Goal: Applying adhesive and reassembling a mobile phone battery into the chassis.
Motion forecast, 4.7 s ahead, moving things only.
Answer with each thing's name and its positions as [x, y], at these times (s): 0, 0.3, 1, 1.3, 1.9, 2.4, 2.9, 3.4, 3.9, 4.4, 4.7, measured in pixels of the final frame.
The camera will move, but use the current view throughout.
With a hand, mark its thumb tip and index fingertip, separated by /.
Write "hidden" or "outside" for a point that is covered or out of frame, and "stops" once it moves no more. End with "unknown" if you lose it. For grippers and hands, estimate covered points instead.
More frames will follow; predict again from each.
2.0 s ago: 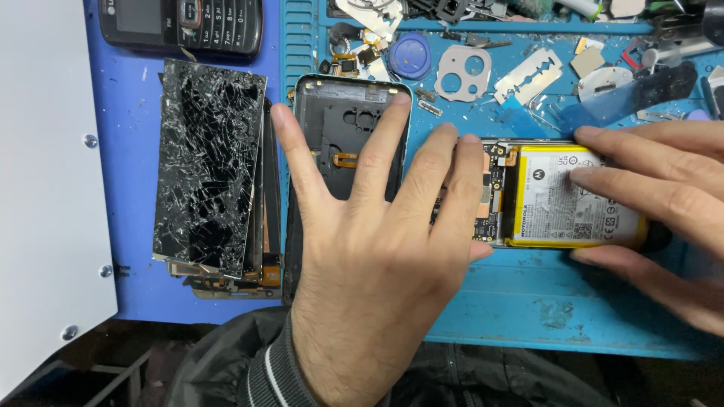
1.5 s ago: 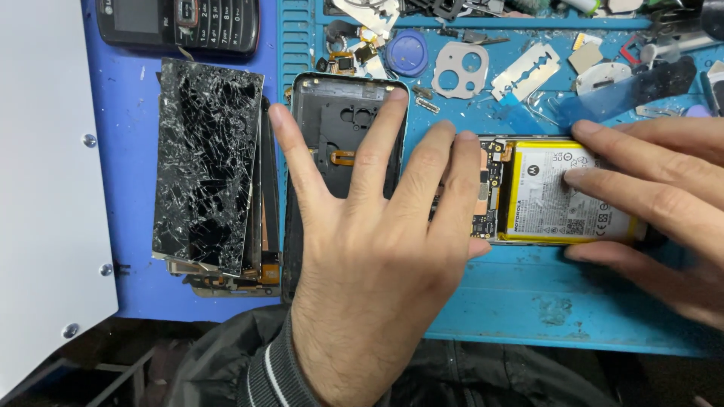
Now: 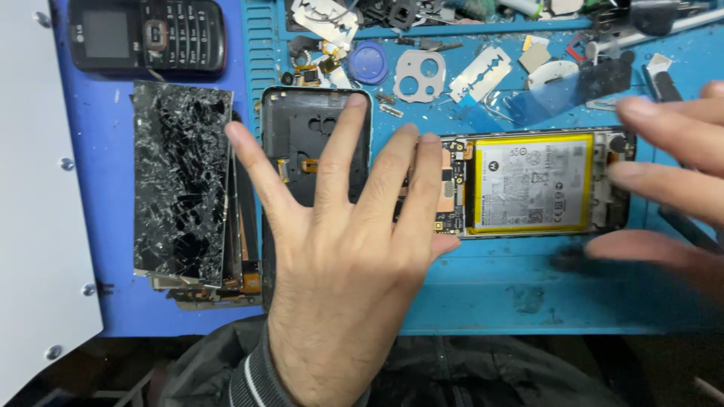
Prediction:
left hand: [456, 249]/[428, 135] [467, 265]/[455, 140] [537, 229]/[520, 132] [534, 231]/[514, 132] [486, 325]/[475, 288] [595, 346]/[584, 262] [569, 289]/[584, 249] [573, 296]/[589, 257] [579, 298]/[594, 256] [571, 294]/[575, 258] [566, 298]/[576, 264]
right hand: [587, 264]/[588, 174] [668, 269]/[667, 241] [551, 314]/[549, 206] [556, 307]/[546, 207] [543, 291]/[526, 208] [553, 202]/[515, 167] [518, 194]/[477, 161] [501, 190]/[468, 169] [520, 193]/[479, 171] [542, 197]/[492, 158] [517, 191]/[483, 156]

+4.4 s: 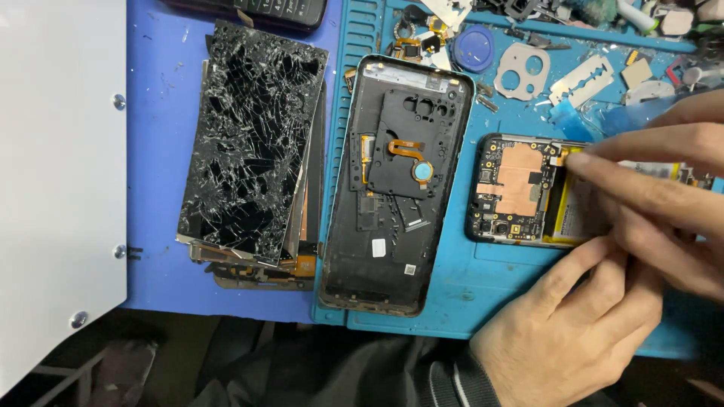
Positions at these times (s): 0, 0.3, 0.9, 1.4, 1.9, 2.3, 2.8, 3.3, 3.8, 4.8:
left hand: [640, 313]/[649, 278] [632, 316]/[646, 283] [637, 310]/[652, 269] [637, 317]/[653, 276] [642, 308]/[672, 252] [636, 308]/[666, 262] [654, 310]/[619, 200] [622, 285]/[607, 148] [592, 299]/[581, 154] [627, 305]/[641, 147]
right hand: [614, 213]/[574, 166] [587, 203]/[568, 163] [592, 174]/[588, 142] [586, 190]/[564, 162] [586, 198]/[551, 179] [593, 206]/[567, 188] [673, 246]/[654, 199] [651, 262]/[641, 220] [662, 277]/[660, 207] [582, 321]/[624, 223]

